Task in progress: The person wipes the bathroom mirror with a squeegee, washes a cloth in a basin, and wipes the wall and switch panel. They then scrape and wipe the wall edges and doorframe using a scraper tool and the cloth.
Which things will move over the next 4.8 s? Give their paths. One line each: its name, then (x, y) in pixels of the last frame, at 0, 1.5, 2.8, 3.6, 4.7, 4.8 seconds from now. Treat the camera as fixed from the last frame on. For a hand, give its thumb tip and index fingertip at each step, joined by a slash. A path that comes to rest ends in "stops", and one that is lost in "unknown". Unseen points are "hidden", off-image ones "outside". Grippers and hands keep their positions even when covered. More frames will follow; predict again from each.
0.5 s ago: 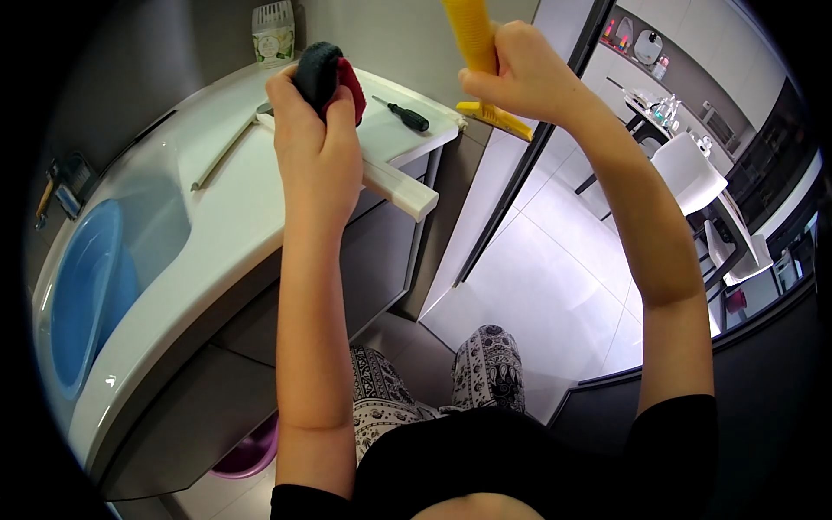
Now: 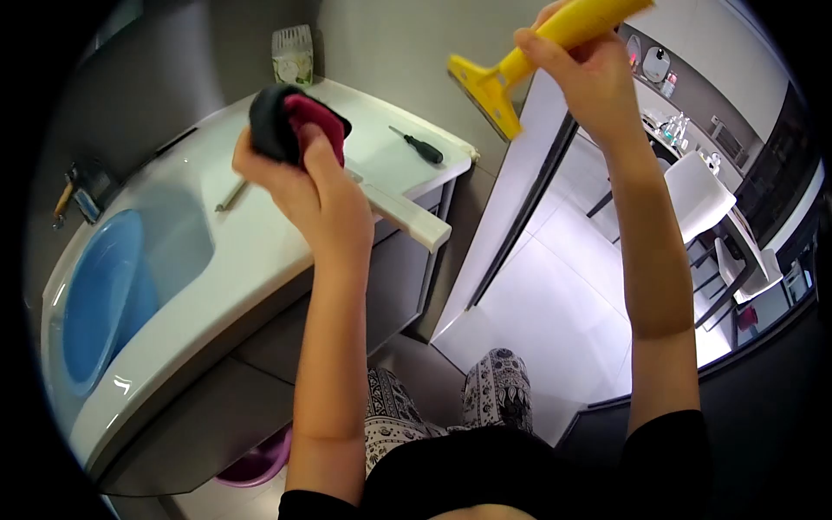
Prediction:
yellow scraper: (536, 49) (370, 132) (370, 151) stops
black and red cloth: (296, 125) (300, 122) (629, 31) (505, 203) (480, 33) (474, 15)
left hand: (315, 127)/(276, 115) (316, 127)/(269, 117) (395, 140)/(379, 109) (386, 146)/(372, 126) (392, 149)/(376, 127) (393, 149)/(375, 128)
right hand: (513, 53)/(518, 41) (374, 150)/(355, 124) (612, 21)/(634, 10) (478, 226)/(494, 190) (489, 64)/(487, 53) (478, 48)/(469, 39)

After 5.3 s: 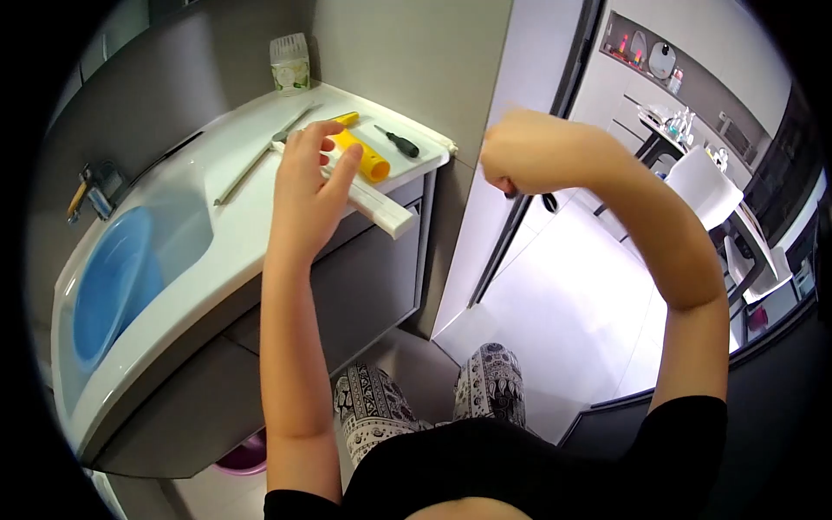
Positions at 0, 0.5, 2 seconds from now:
black and red cloth: (516, 190) (435, 48) (307, 4)
left hand: (356, 147)/(341, 130) (355, 163)/(341, 145) (324, 131)/(307, 96)
right hand: (511, 165)/(507, 163) (434, 88)/(412, 73) (311, 16)/(309, 13)

